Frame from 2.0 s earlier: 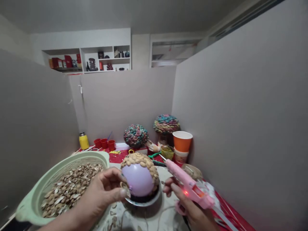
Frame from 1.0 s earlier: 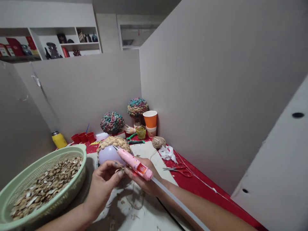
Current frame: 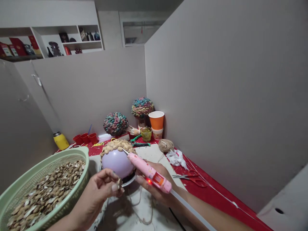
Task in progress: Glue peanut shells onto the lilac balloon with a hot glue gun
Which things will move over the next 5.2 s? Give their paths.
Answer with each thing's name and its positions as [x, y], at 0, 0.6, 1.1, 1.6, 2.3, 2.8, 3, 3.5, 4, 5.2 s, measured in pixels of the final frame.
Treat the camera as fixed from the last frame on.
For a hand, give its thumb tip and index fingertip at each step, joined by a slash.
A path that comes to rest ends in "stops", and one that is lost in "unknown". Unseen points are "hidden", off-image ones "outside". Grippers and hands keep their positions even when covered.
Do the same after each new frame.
pink hot glue gun: [150, 173] [146, 188] [144, 192] [144, 194] [141, 193] [142, 192] [141, 191] [141, 189] [141, 188] [142, 190]
peanut shell: [119, 184] [112, 180] [111, 178] stops
left hand: [120, 185]/[117, 180] [111, 178]/[109, 176] [109, 178]/[108, 175] [110, 179]/[108, 175] [111, 179]/[108, 175] [111, 179]/[108, 175] [111, 179]/[108, 175] [111, 178]/[108, 175] [111, 178]/[108, 173] [110, 177]/[107, 171]
right hand: [137, 177]/[142, 180] [139, 206]/[141, 194] [136, 202]/[142, 197] [134, 211]/[144, 199] [134, 205]/[143, 199] [132, 207]/[143, 198] [131, 204]/[143, 198] [133, 196]/[143, 198] [133, 196]/[141, 196] [133, 201]/[142, 199]

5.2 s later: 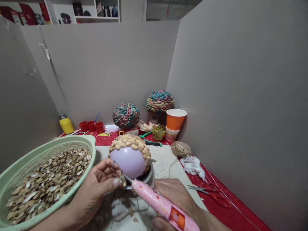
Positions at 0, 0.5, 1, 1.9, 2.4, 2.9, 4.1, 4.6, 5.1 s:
peanut shell: [123, 179] [122, 178] [121, 177] [120, 176] [119, 175] [119, 173] [120, 174] [121, 177] [122, 178]
left hand: [122, 179]/[117, 171] [121, 178]/[117, 169] [121, 179]/[116, 168] [118, 175]/[114, 165] [118, 173]/[113, 163] [117, 172]/[112, 164] [117, 172]/[112, 162] [121, 177]/[117, 166] [121, 178]/[117, 168]
right hand: [155, 222]/[159, 214] [157, 224]/[157, 212] [157, 229]/[162, 215] [155, 223]/[160, 213] stops

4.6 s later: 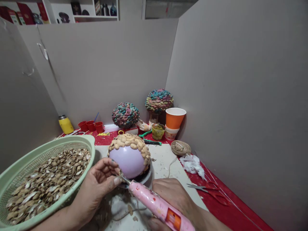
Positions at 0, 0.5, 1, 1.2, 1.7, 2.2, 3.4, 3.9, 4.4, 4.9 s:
pink hot glue gun: [159, 206] [159, 206] [159, 207] [159, 207] [158, 207] [158, 207] [165, 153] [162, 158] stops
peanut shell: [120, 176] [121, 177] [121, 176] [121, 175] [120, 174] [119, 173] [115, 177] [111, 182] [98, 186] [96, 165]
left hand: [120, 177]/[116, 166] [120, 178]/[116, 168] [119, 176]/[115, 166] [118, 176]/[114, 166] [117, 174]/[113, 164] [117, 172]/[112, 163] [112, 176]/[107, 166] [108, 179]/[103, 167] [94, 186]/[89, 169] [93, 169]/[87, 162]
right hand: [151, 223]/[157, 212] [151, 222]/[157, 212] [152, 223]/[157, 213] [151, 225]/[152, 210] [150, 222]/[157, 214] [150, 224]/[154, 212] [165, 157]/[169, 158] [166, 162]/[168, 158] [165, 143]/[165, 146] [133, 130]/[129, 129]

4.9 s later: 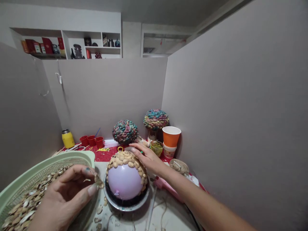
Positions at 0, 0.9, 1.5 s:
left hand: [96, 186]/[91, 179] [124, 174]/[131, 174] [125, 171]/[131, 173]
right hand: [132, 149]/[128, 146] [131, 155]/[126, 151] [133, 155]/[127, 151]

